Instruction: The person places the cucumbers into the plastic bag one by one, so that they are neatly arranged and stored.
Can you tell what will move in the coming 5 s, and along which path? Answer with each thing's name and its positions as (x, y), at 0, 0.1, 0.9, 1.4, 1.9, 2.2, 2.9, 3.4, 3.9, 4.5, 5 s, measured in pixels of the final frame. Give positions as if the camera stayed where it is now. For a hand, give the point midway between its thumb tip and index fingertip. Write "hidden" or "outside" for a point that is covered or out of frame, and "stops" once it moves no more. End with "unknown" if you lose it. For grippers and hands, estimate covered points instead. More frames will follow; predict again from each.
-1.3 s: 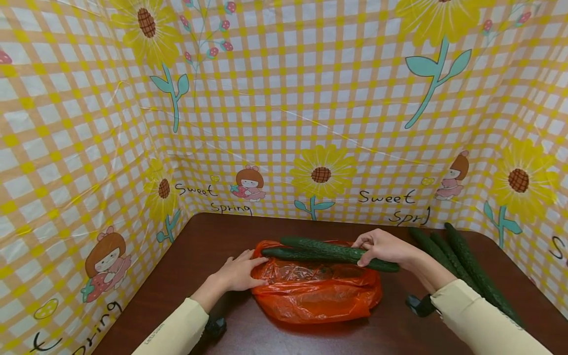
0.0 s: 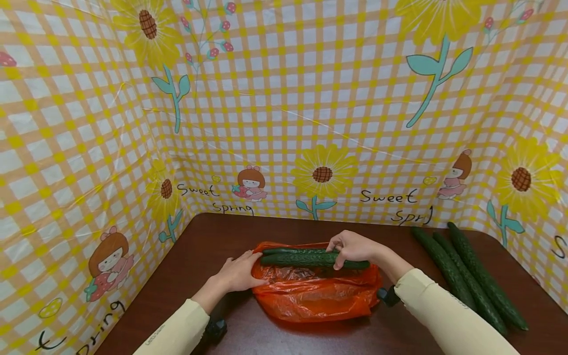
right hand: (343, 259) (342, 259) (342, 262) (343, 263) (355, 264) (361, 267) (370, 269) (385, 259) (412, 262) (443, 267) (463, 275)

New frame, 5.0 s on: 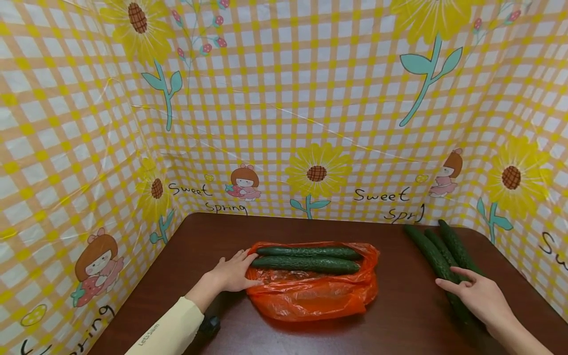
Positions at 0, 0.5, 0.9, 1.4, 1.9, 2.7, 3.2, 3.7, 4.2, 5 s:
curved green cucumber: (442, 269) (442, 269) (442, 269) (438, 272) (435, 272) (420, 278) stops
right hand: (454, 271) (459, 277) (460, 278) (460, 280) (458, 285) (436, 285) (431, 279) stops

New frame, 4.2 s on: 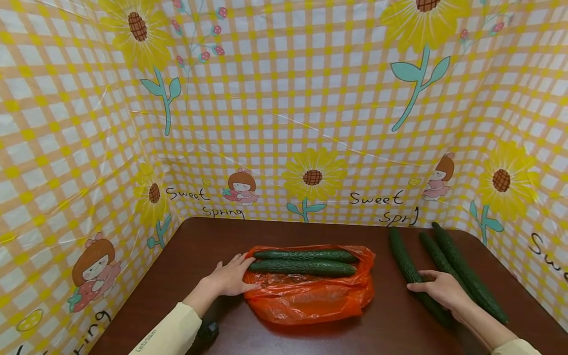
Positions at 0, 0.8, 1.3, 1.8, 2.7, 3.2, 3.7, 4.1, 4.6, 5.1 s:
curved green cucumber: (413, 277) (414, 278) (415, 277) (414, 272) (413, 263) (397, 256) (381, 254) (368, 252) (344, 257) (322, 264)

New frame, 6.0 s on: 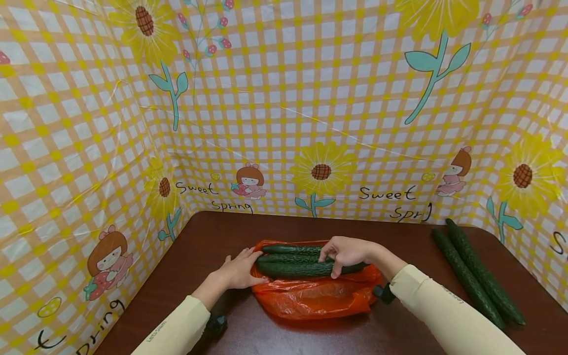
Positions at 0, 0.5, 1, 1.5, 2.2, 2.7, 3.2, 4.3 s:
right hand: (339, 268) (336, 269) (338, 272) (342, 274) (348, 273) (364, 274) (376, 277) (391, 270)

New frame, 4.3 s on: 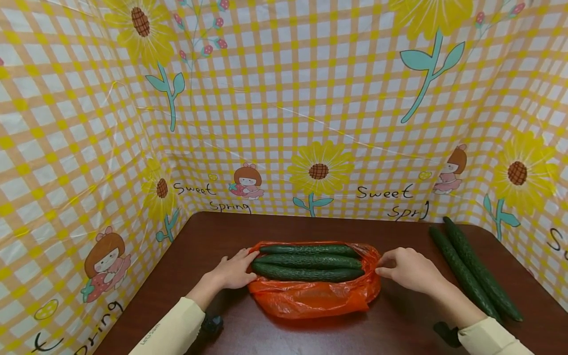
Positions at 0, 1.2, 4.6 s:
right hand: (389, 268) (446, 264) unknown

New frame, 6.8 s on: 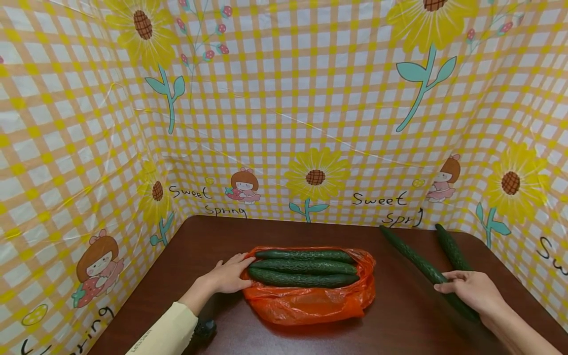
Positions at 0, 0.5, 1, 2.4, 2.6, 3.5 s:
slender green cucumber: (431, 273) (421, 266) (405, 257) (355, 250) (348, 251) (324, 254)
right hand: (445, 283) (440, 270) (427, 262) (382, 256) (376, 254) (353, 251)

